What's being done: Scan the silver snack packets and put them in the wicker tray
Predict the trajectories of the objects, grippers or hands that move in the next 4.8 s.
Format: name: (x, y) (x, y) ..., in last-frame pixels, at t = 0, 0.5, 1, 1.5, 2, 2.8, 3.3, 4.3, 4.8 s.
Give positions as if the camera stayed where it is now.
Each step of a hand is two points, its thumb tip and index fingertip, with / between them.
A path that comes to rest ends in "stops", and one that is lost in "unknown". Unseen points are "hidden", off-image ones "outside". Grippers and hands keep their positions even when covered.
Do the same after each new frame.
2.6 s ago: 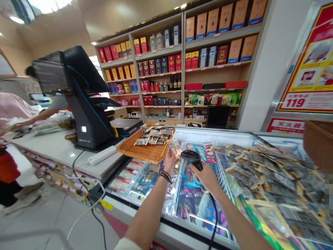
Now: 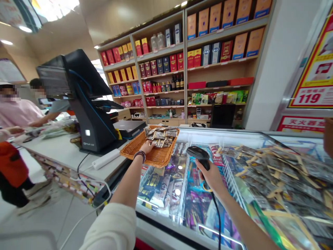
black handheld barcode scanner: (199, 154) (201, 155) (215, 156) (212, 163) (210, 164) (241, 157) (329, 171) (212, 151) (207, 156)
silver snack packet: (158, 143) (159, 146) (186, 140) (191, 150) (184, 150) (197, 152) (272, 144) hidden hidden
right hand: (195, 160)/(199, 168) (196, 161)/(200, 169) (210, 162)/(213, 168) (210, 169)/(215, 177) (209, 171)/(212, 178) (235, 160)/(239, 169) (313, 173)/(316, 186) (207, 156)/(211, 164) (203, 162)/(206, 168)

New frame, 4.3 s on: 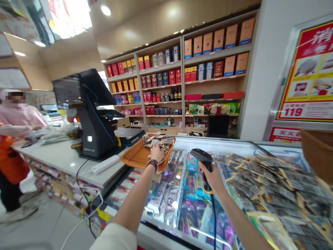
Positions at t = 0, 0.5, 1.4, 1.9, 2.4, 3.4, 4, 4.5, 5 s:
black handheld barcode scanner: (203, 157) (199, 161) (204, 162) (206, 163) (205, 164) (207, 163) (284, 164) (303, 174) (207, 157)
silver snack packet: hidden (157, 157) (179, 146) (189, 158) (188, 157) (188, 157) (227, 148) (251, 162) hidden
left hand: (164, 151)/(162, 146) (158, 149)/(154, 152) (181, 153)/(178, 152) (192, 164)/(188, 162) (192, 165)/(188, 163) (191, 165)/(188, 162) (227, 152)/(224, 151) (245, 156)/(243, 158) (162, 152)/(162, 149)
right hand: (198, 161)/(202, 169) (195, 167)/(198, 173) (200, 167)/(204, 174) (203, 169)/(207, 177) (202, 171)/(206, 181) (204, 169)/(208, 178) (273, 166)/(278, 177) (291, 177)/(297, 189) (202, 161)/(207, 168)

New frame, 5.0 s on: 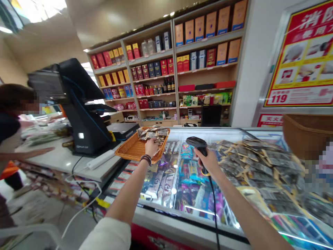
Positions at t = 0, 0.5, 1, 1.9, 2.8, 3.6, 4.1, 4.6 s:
black handheld barcode scanner: (198, 144) (190, 149) (190, 150) (189, 152) (189, 153) (253, 150) (240, 151) (187, 145)
silver snack packet: hidden (153, 146) (163, 136) (176, 146) (177, 146) (221, 138) (219, 145) hidden
left hand: (157, 144)/(156, 141) (155, 151)/(148, 145) (164, 137)/(159, 136) (180, 149)/(178, 147) (181, 149)/(177, 148) (229, 137)/(225, 134) (214, 147)/(216, 144) (158, 142)/(157, 137)
right hand: (193, 148)/(198, 154) (187, 155)/(190, 161) (187, 155)/(191, 161) (188, 158)/(191, 162) (187, 159)/(191, 165) (245, 152)/(248, 160) (234, 157)/(238, 165) (184, 150)/(188, 155)

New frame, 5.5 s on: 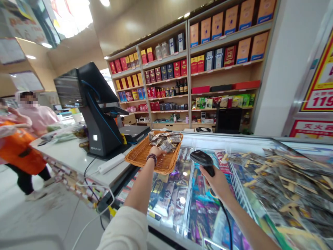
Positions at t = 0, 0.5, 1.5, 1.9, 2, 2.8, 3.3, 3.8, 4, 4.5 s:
black handheld barcode scanner: (203, 160) (210, 163) (212, 162) (219, 160) (229, 160) outside (229, 155) (226, 157) (228, 159) (230, 161)
silver snack packet: (166, 147) (178, 143) (185, 150) (186, 148) (191, 145) (255, 160) hidden hidden hidden hidden
silver snack packet: hidden hidden hidden hidden hidden hidden hidden (175, 140) (176, 138) (183, 142)
left hand: (166, 152)/(162, 152) (180, 150)/(176, 151) (185, 157)/(181, 157) (189, 155)/(184, 155) (195, 153)/(189, 153) (242, 159)/(240, 149) (174, 142)/(171, 139) (177, 145)/(173, 145) (178, 141)/(173, 141) (185, 146)/(180, 145)
right hand: (200, 166)/(203, 173) (205, 169)/(209, 176) (207, 168)/(212, 179) (215, 167)/(219, 177) (224, 167)/(227, 177) outside (222, 160)/(225, 168) (219, 162)/(223, 171) (221, 164)/(225, 173) (224, 166)/(227, 175)

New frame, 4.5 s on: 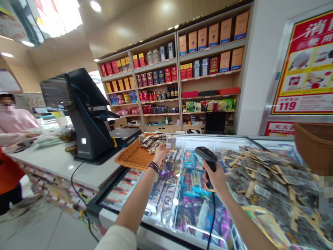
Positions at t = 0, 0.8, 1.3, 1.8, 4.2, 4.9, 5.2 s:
black handheld barcode scanner: (207, 156) (196, 158) (191, 162) (193, 161) (184, 158) (185, 159) (187, 159)
silver snack packet: (171, 142) (178, 151) (175, 154) (176, 153) hidden hidden hidden
left hand: (172, 146)/(168, 146) (181, 159)/(176, 157) (180, 161)/(174, 159) (179, 161)/(174, 159) unknown
right hand: (202, 160)/(205, 168) (192, 164)/(198, 172) (187, 168)/(194, 177) (188, 166)/(195, 175) (180, 162)/(184, 169) (181, 164)/(185, 172) (182, 165)/(187, 173)

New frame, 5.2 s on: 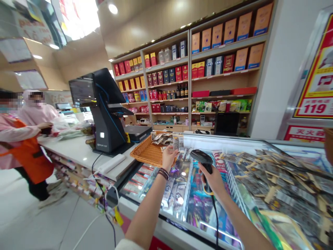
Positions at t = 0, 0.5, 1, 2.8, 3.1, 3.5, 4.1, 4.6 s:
black handheld barcode scanner: (202, 158) (199, 159) (198, 160) hidden (198, 152) (198, 155) (199, 156) (201, 155)
silver snack packet: hidden hidden hidden hidden hidden (168, 149) (170, 142) (185, 152)
left hand: (179, 148)/(175, 148) (179, 151)/(176, 150) (179, 151)/(176, 149) (169, 146)/(169, 141) (165, 150)/(164, 146) (168, 150)/(164, 149) (172, 147)/(170, 146) (191, 155)/(186, 151)

